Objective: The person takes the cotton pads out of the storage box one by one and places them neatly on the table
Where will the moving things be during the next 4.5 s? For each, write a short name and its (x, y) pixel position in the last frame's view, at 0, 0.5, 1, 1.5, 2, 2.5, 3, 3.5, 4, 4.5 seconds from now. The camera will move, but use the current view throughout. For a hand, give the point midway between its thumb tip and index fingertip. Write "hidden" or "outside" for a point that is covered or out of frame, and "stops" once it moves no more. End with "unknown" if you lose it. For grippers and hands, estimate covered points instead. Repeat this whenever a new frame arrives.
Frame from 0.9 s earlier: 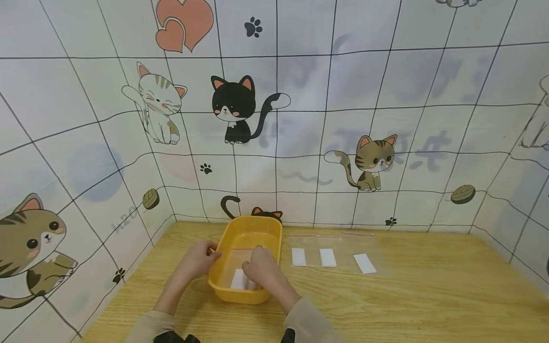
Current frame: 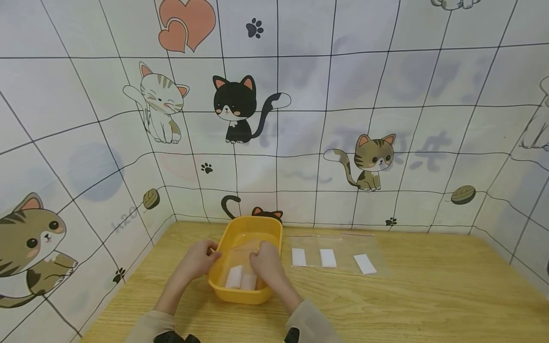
clear zip bag with white cotton pad: (238, 265) (238, 263) (238, 263) (238, 258) (241, 253) (247, 249) (251, 244) (261, 241) (277, 236) (290, 233)
right hand: (258, 257) (256, 256) (252, 254) (250, 249) (251, 243) (258, 238) (262, 235) (271, 232) (288, 224) (301, 223)

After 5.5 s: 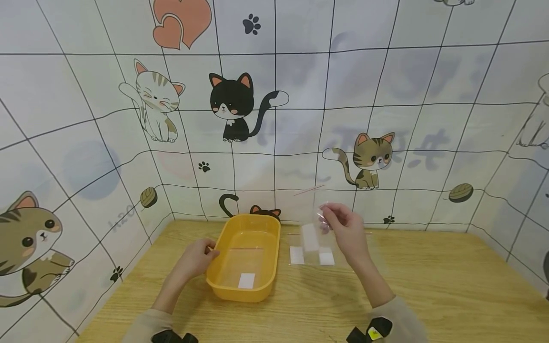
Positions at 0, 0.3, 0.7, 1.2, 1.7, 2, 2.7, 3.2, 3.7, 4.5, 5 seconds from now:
clear zip bag with white cotton pad: (313, 225) (321, 223) (332, 220) (341, 220) (355, 221) (362, 222) (379, 229) (391, 238) (400, 244) (403, 252) (402, 255)
right hand: (326, 210) (335, 207) (346, 205) (355, 205) (368, 206) (375, 207) (394, 213) (404, 221) (412, 227) (416, 232) (416, 236)

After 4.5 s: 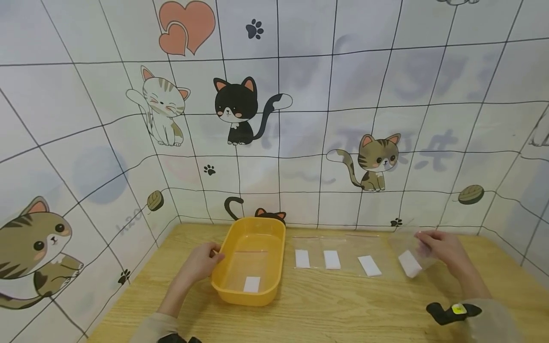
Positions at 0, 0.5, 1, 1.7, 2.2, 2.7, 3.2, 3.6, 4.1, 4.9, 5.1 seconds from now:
right hand: (424, 235) (424, 239) (429, 247) (432, 257) (432, 259) (430, 248) (419, 236) (410, 232) (392, 227) (367, 228) (358, 229)

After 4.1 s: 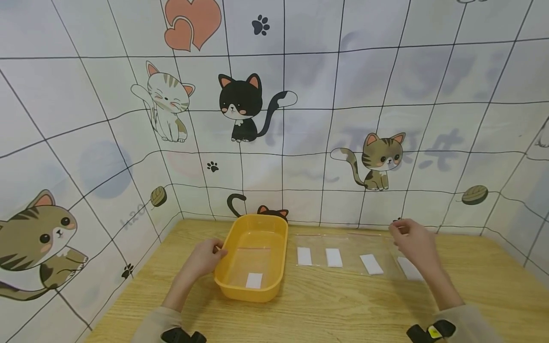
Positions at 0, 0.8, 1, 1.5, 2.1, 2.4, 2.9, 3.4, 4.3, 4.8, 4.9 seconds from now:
right hand: (395, 227) (370, 227) (361, 228) (339, 232) (318, 234) (305, 236) (286, 238) (273, 243) (259, 256) (256, 263) (255, 263)

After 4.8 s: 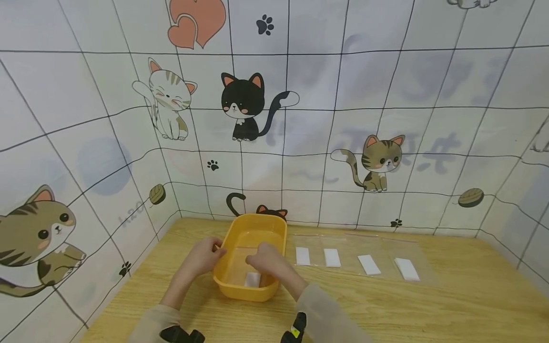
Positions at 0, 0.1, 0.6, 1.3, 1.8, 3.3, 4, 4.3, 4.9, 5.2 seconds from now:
clear zip bag with white cotton pad: (249, 269) (249, 269) (249, 269) (246, 268) (245, 265) (242, 261) (245, 257) (249, 256) (256, 256) (260, 256)
right hand: (255, 263) (255, 263) (259, 254) (261, 258) (263, 258) (254, 246) (259, 240) (262, 238) (272, 235) (277, 234)

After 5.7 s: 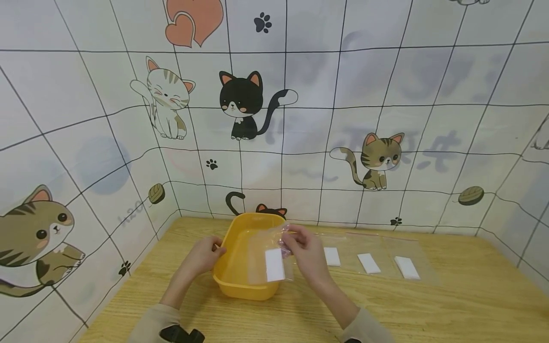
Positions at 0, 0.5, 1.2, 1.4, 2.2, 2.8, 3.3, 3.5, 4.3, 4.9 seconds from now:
clear zip bag with white cotton pad: (269, 256) (280, 257) (294, 259) (300, 261) (315, 269) (321, 278) (322, 283) (325, 286) (329, 296) (331, 301)
right hand: (286, 233) (299, 234) (312, 236) (316, 238) (331, 246) (334, 253) (335, 258) (338, 262) (343, 275) (346, 282)

